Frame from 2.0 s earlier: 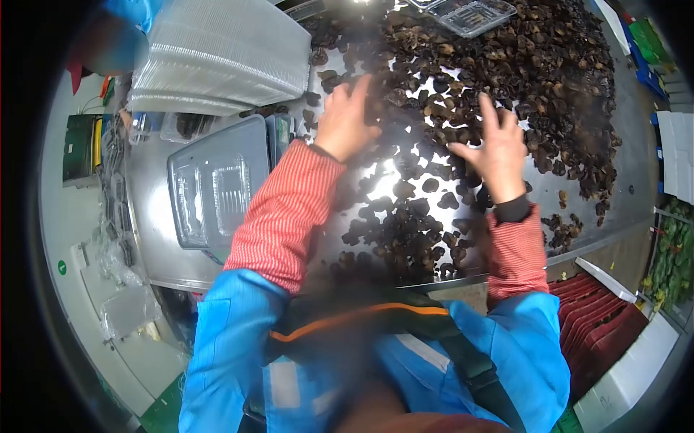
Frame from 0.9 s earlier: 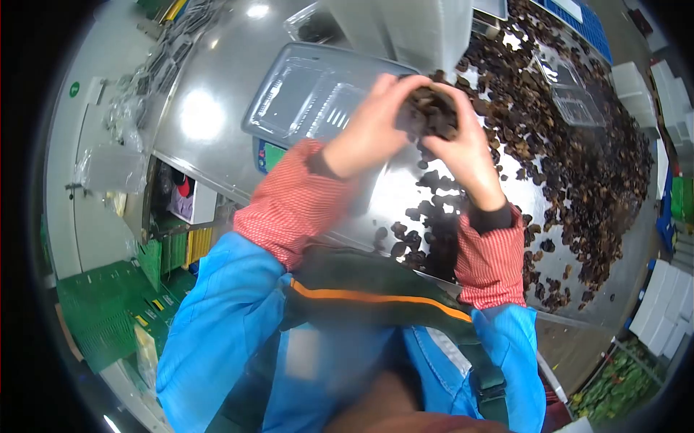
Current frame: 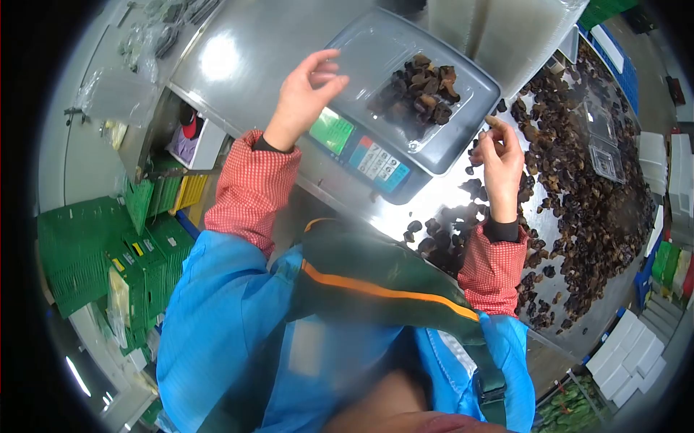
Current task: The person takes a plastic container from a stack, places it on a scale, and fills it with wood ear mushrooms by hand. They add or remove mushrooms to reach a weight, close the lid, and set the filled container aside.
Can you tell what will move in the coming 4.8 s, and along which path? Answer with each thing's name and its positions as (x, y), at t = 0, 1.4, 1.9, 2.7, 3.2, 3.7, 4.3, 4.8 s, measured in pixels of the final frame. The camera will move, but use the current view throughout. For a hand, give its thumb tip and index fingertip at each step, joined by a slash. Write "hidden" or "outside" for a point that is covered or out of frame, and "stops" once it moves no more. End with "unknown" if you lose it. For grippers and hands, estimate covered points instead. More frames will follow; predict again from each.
clear plastic clamshell container: (397, 87) (418, 87) (419, 89) outside stops
clear plastic clamshell container: hidden hidden hidden outside outside outside (392, 81) (390, 84)
handful of wood ear mushrooms: (420, 94) (423, 83) (420, 86) outside outside outside outside hidden
left hand: (345, 81)/(337, 54) (397, 130)/(398, 102) (358, 83)/(342, 58) (371, 70)/(373, 47) (403, 131)/(417, 112) (400, 146)/(413, 128) (424, 231)/(449, 226) (482, 235)/(493, 225)
right hand: (482, 133)/(485, 119) (475, 89)/(476, 93) (470, 100)/(470, 98) (542, 5)/(556, 5) outside/(557, 3) outside (420, 146)/(436, 123) (595, 203)/(600, 202)

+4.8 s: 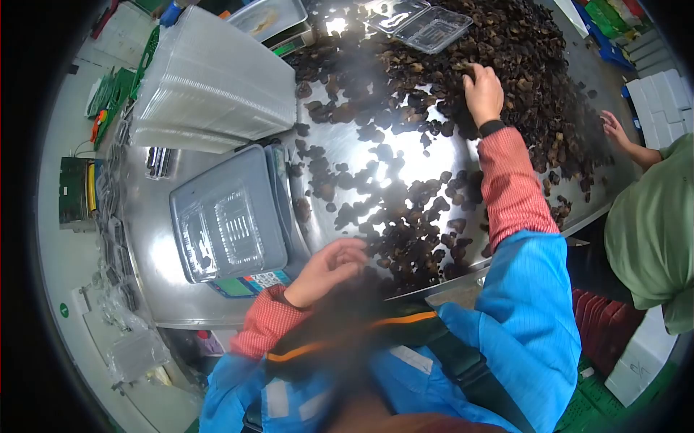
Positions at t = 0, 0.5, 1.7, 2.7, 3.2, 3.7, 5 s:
left hand: (355, 268)/(363, 246) (375, 251)/(381, 231) (373, 243)/(378, 227) (379, 232)/(382, 218) stops
right hand: (463, 78)/(468, 69) (504, 136)/(505, 130) (443, 87)/(457, 65) (405, 141)/(403, 115) (467, 82)/(468, 76) (465, 92)/(469, 84) (484, 109)/(489, 99)

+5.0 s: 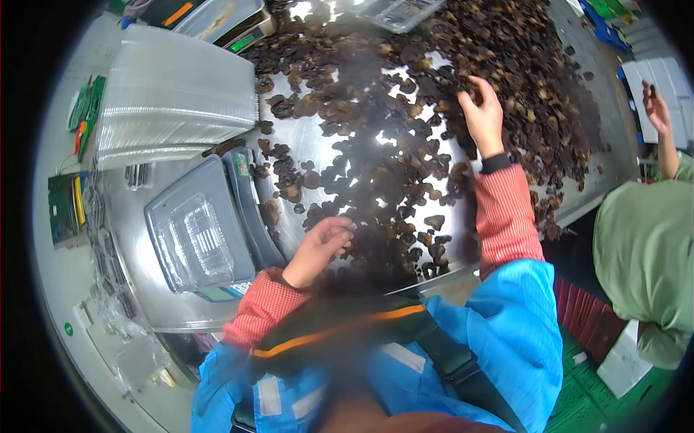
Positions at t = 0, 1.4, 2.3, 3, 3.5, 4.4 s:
left hand: (346, 235)/(351, 223) (345, 235)/(350, 223) (362, 247)/(366, 232) (369, 234)/(374, 223) (365, 225)/(370, 215) (345, 205)/(319, 170)
right hand: (463, 93)/(470, 81) (444, 81)/(450, 76) (532, 117)/(557, 105) (444, 152)/(458, 118) (424, 132)/(435, 101) (354, 202)/(354, 170)

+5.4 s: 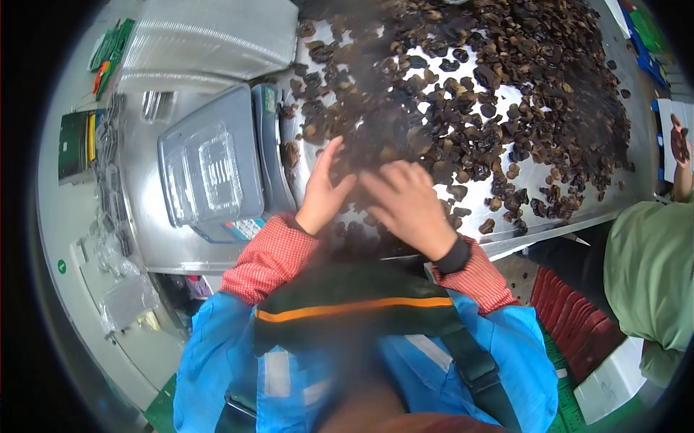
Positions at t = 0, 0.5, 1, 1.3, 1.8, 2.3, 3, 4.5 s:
clear plastic clamshell container: (203, 173) (203, 173) (203, 173) (203, 173) (203, 173) (203, 173) (212, 160) (128, 131)
handful of wood ear mushrooms: hidden (388, 141) (397, 139) (358, 137) (239, 140) (127, 130) stops
left hand: (354, 179)/(339, 138) (373, 168)/(376, 125) (378, 164)/(377, 130) (324, 176)/(314, 137) (203, 196)/(180, 170) (168, 217)/(160, 202) (149, 215)/(165, 201) (133, 192)/(143, 173)
right hand: (378, 204)/(374, 169) (392, 161)/(394, 127) (389, 152)/(395, 132) (336, 164)/(332, 140) (197, 194)/(185, 166) (271, 160)/(272, 133) (229, 145)/(236, 135) (372, 3)/outside

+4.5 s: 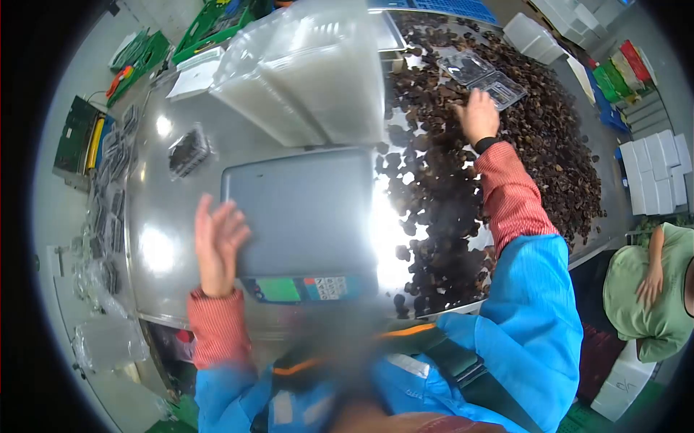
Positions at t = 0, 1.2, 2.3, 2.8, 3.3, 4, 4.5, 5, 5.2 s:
clear plastic clamshell container: (485, 80) (323, 176) (293, 224) (293, 224) (293, 224) (293, 224) (293, 224) (300, 206) (327, 197)
handful of wood ear mushrooms: hidden hidden (439, 203) (391, 189) (329, 204) (323, 213) (323, 213) (323, 213) (326, 200)
left hand: (208, 217)/(213, 201) (390, 302)/(393, 282) (439, 223)/(437, 191) (396, 226)/(392, 179) (314, 245)/(293, 210) (234, 283)/(223, 271) (245, 281)/(237, 271) (220, 255)/(231, 243) (331, 257)/(320, 243)
right hand: (456, 107)/(471, 97) (365, 244)/(364, 240) (443, 213)/(445, 190) (402, 215)/(403, 173) (352, 212)/(338, 194) (374, 221)/(365, 199) (364, 207)/(353, 183) (379, 186)/(374, 180) (363, 158)/(362, 158)

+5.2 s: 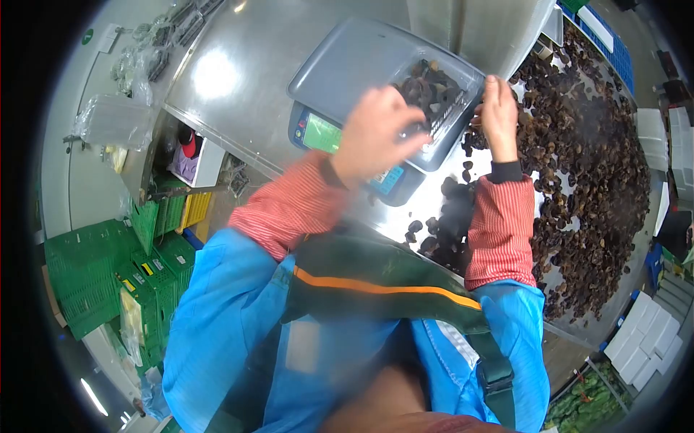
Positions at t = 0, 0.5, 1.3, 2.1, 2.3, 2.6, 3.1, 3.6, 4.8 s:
clear plastic clamshell container: (425, 95) (421, 76) outside outside outside outside outside outside hidden
clear plastic clamshell container: hidden outside outside (374, 59) (370, 83) stops
handful of wood ear mushrooms: (427, 93) (421, 73) outside outside outside outside outside outside hidden
handful of wood ear mushrooms: hidden hidden hidden hidden hidden hidden (502, 236) (502, 211) (400, 89)
left hand: (413, 127)/(413, 108) (371, 98)/(358, 70) (307, 29)/(314, 27) (400, 194)/(414, 191) (419, 212)/(430, 209) (447, 234)/(471, 205) (457, 232)/(498, 205) (486, 216)/(511, 197) (354, 92)/(353, 66)
right hand: (490, 80)/(484, 83) (467, 99)/(466, 95) outside (390, 106)/(400, 94) (434, 156)/(471, 129) (550, 229)/(576, 232) (510, 259)/(544, 245) (494, 220)/(513, 203) (431, 119)/(443, 82)

